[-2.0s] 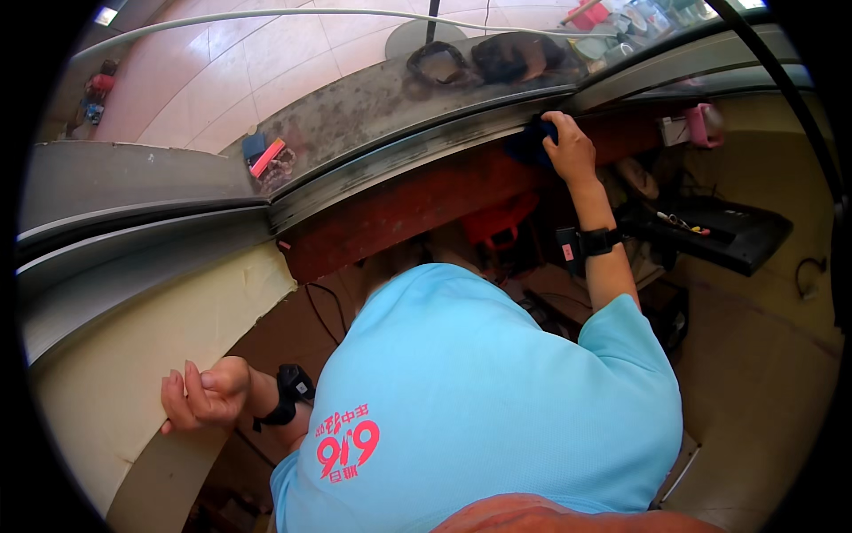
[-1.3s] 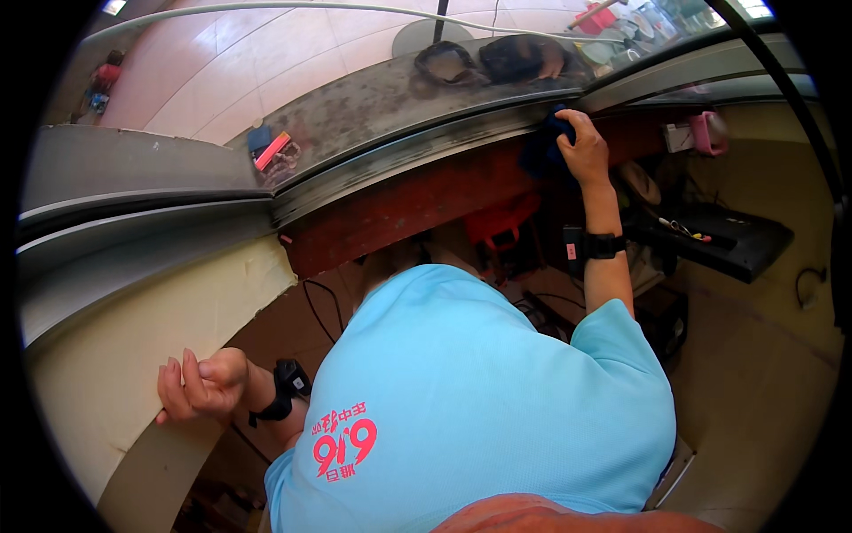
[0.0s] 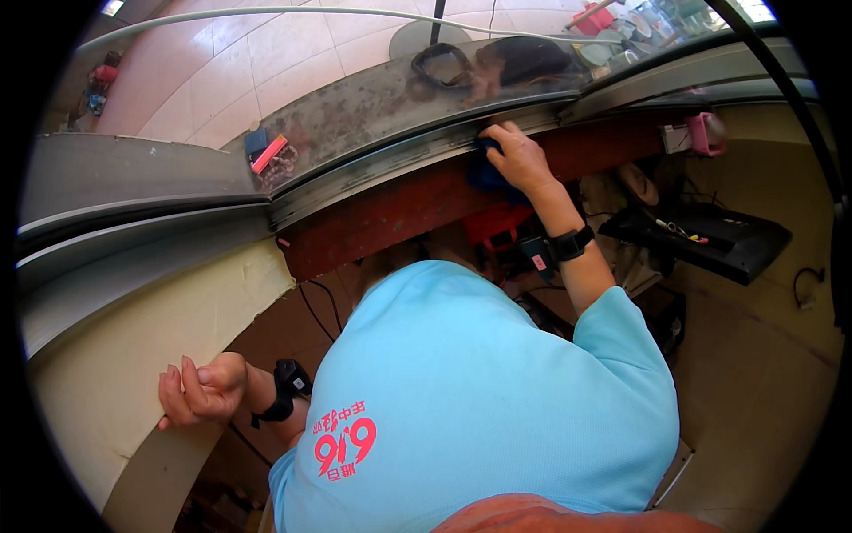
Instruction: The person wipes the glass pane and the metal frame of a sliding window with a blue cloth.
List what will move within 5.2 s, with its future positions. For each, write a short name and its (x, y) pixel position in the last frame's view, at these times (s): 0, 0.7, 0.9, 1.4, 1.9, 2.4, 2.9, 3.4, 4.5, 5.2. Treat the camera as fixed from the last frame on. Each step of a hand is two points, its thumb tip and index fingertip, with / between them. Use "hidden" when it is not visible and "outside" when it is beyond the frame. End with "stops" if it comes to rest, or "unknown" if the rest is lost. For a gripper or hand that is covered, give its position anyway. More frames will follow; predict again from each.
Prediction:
dark blue cloth: (486, 163) (528, 154) (529, 154) (528, 154) (525, 155) (471, 154) (534, 151) (504, 156) (480, 163) (491, 166)
right hand: (490, 151)/(487, 134) (542, 133)/(538, 119) (543, 134)/(540, 121) (541, 135)/(538, 124) (534, 131)/(530, 126) (473, 142)/(477, 135) (551, 119)/(551, 118) (455, 146)/(461, 147) (420, 161)/(424, 162) (441, 153)/(441, 156)

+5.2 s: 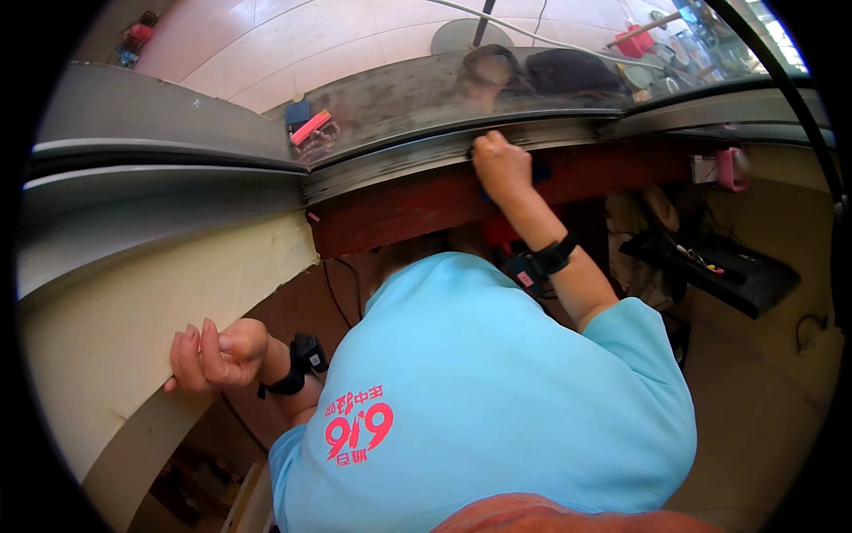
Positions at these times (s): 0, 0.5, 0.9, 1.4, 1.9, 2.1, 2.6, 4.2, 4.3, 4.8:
dark blue cloth: (530, 171) (478, 179) (412, 188) (390, 205) (417, 191) (343, 218) (517, 169) (417, 218) (455, 230) (453, 252)
left hand: (214, 347)/(203, 323) (218, 347)/(208, 322) (234, 339)/(230, 322) (240, 320)/(239, 314) (240, 334)/(247, 325) (240, 324)/(242, 316) (225, 316)/(229, 306) (340, 186)/(333, 161) (390, 233)/(376, 191) (414, 245)/(416, 236)
right hand: (483, 150)/(482, 154) (450, 161)/(450, 160) (347, 186)/(347, 185) (386, 172)/(386, 171) (355, 177)/(358, 176) (326, 191)/(325, 187) (522, 136)/(516, 127) (483, 200)/(448, 193) (492, 191)/(454, 191) (476, 230)/(457, 217)

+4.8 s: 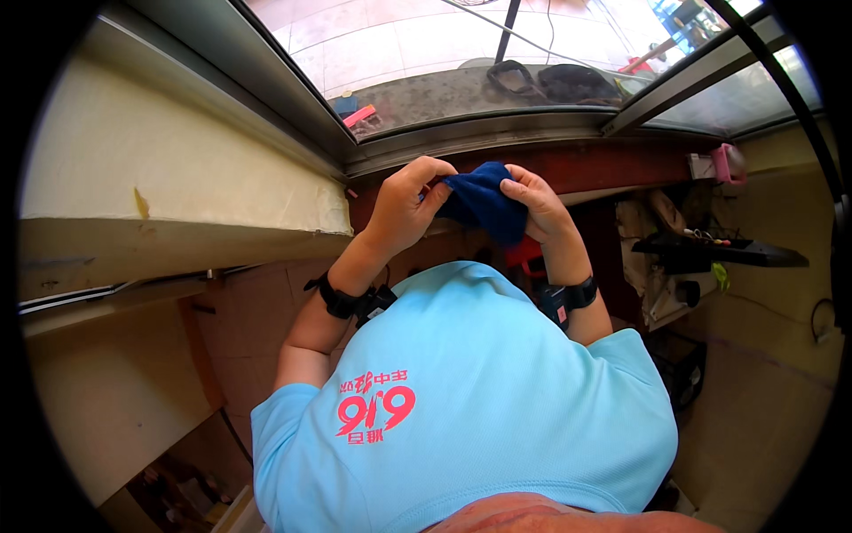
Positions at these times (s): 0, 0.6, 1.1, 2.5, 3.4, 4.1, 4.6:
dark blue cloth: (483, 199) (491, 182) (514, 156) (505, 144) (568, 138) (405, 158) (449, 155)
left hand: (451, 187)/(453, 177) (349, 224)/(350, 205) (194, 272)/(169, 264) (200, 246)/(178, 247) (199, 245)/(181, 242) (208, 240)/(190, 239) (216, 241)/(199, 239)
right hand: (502, 180)/(485, 175) (552, 147)/(523, 138) (533, 128)/(536, 125) (488, 131)/(493, 131) (584, 120)/(587, 124) (404, 157)/(410, 153) (457, 140)/(463, 139)

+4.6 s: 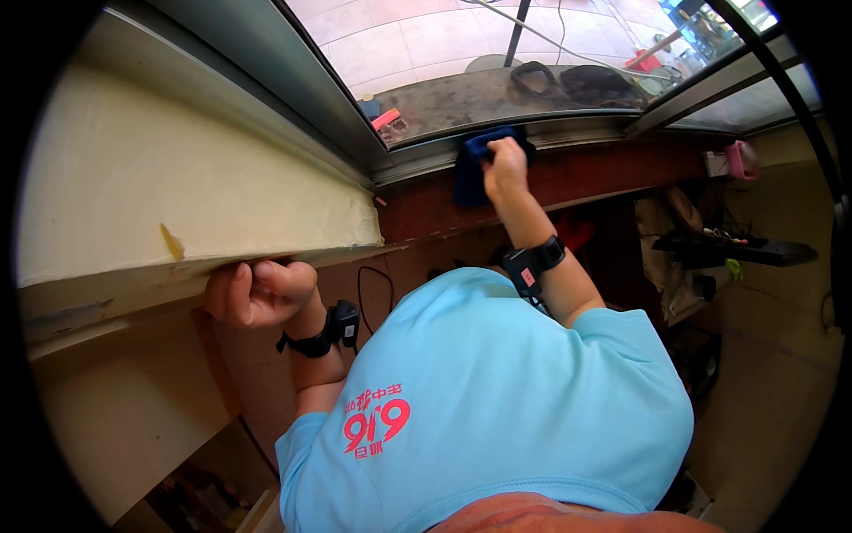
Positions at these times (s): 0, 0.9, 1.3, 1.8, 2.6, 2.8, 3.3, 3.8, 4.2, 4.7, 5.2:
dark blue cloth: (479, 160) (426, 172) (426, 178) (424, 175) (420, 173) (387, 186) (504, 156) (468, 160) (487, 163) (443, 159) (440, 162)
left hand: (256, 268)/(237, 266) (262, 265)/(252, 260) (265, 259)/(255, 254) (263, 264)/(245, 261) (265, 261)/(248, 257) (265, 258)/(246, 254) (261, 266)/(246, 263) (264, 268)/(247, 263) (264, 263)/(246, 260) (265, 260)/(250, 256) (273, 257)/(256, 248)
right hand: (487, 144)/(493, 143) (430, 154)/(430, 151) (448, 149)/(445, 147) (426, 157)/(425, 153) (430, 151)/(423, 149) (391, 160)/(389, 158) (507, 140)/(518, 130) (423, 163)/(422, 162) (486, 148)/(486, 144) (405, 166)/(404, 168) (407, 168)/(402, 168)

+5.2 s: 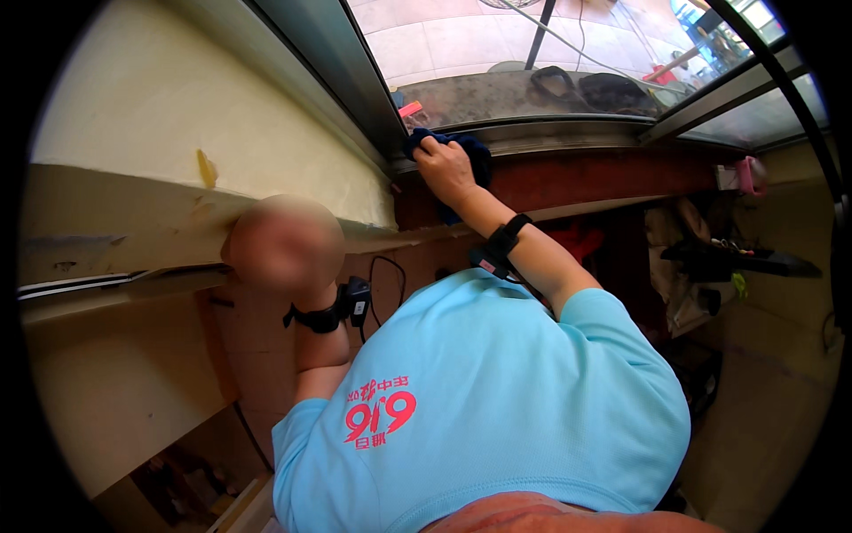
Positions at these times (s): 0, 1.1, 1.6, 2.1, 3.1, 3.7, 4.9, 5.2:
dark blue cloth: (458, 155) (446, 159) (480, 162) (547, 146) (610, 144) (618, 146) (593, 133) (612, 150)
left hand: (292, 221)/(274, 212) (281, 220)/(271, 214) (277, 223)/(265, 218) (270, 229)/(260, 223) (257, 236)/(234, 240) (245, 232)/(229, 247) (238, 220)/(226, 244) (237, 222)/(226, 246)
right hand: (425, 158)/(421, 158) (431, 160)/(427, 160) (494, 148)/(491, 147) (512, 149)/(513, 151) (614, 139)/(615, 140) (624, 135)/(627, 134) (597, 138)/(599, 138) (623, 134)/(628, 134)

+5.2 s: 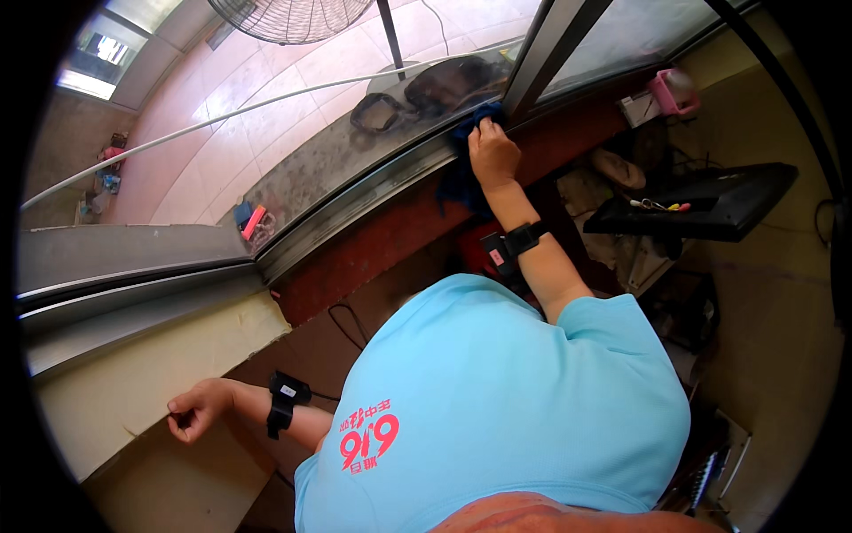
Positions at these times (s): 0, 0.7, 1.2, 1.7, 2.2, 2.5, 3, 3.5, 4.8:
dark blue cloth: (467, 153) (450, 161) (447, 178) (387, 213) (458, 200) (462, 188) (397, 239) (459, 126) hidden
left hand: (167, 405)/(171, 418) (168, 403)/(171, 415) (275, 279)/(260, 264) (357, 178)/(365, 168) (416, 311)/(444, 295) (274, 286)/(261, 247) (325, 222)/(331, 212) (187, 396)/(165, 384) (170, 412)/(154, 444)
right hand: (474, 129)/(482, 124) (455, 150)/(454, 143) (479, 138)/(436, 139) (433, 185)/(397, 190) (440, 189)/(432, 181) (416, 174)/(416, 165) (383, 253)/(363, 225) (420, 130)/(428, 110) unknown

